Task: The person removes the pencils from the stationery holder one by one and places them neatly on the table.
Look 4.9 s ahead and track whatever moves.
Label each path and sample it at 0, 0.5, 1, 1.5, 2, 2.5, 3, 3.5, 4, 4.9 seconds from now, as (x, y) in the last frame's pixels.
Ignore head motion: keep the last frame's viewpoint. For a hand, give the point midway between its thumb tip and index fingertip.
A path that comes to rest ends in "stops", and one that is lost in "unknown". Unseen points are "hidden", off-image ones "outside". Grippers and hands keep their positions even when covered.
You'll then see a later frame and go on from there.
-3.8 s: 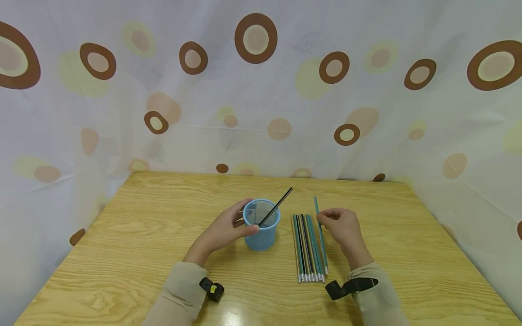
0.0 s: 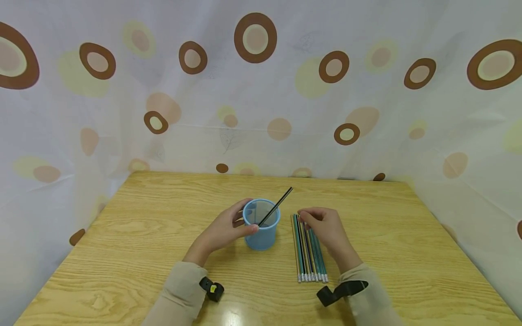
black striped pencil: (275, 207) (275, 207) (275, 207) (275, 207) (274, 209) (275, 214) (283, 209) (291, 203) (302, 196) (317, 193)
right hand: (304, 211) (296, 207) (291, 206) (285, 209) (283, 209) (282, 213) (291, 205) (299, 200) (310, 194) (323, 189)

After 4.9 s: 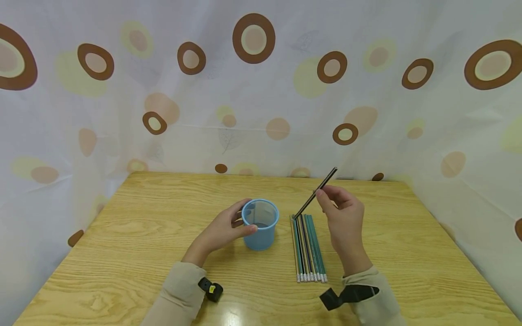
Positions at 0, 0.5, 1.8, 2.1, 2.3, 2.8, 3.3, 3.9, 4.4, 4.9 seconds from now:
black striped pencil: (316, 193) (316, 199) (322, 220) (322, 224) (323, 227) (323, 237) (321, 242) stops
right hand: (322, 189) (321, 192) (324, 203) (324, 206) (323, 209) (323, 220) (322, 226) stops

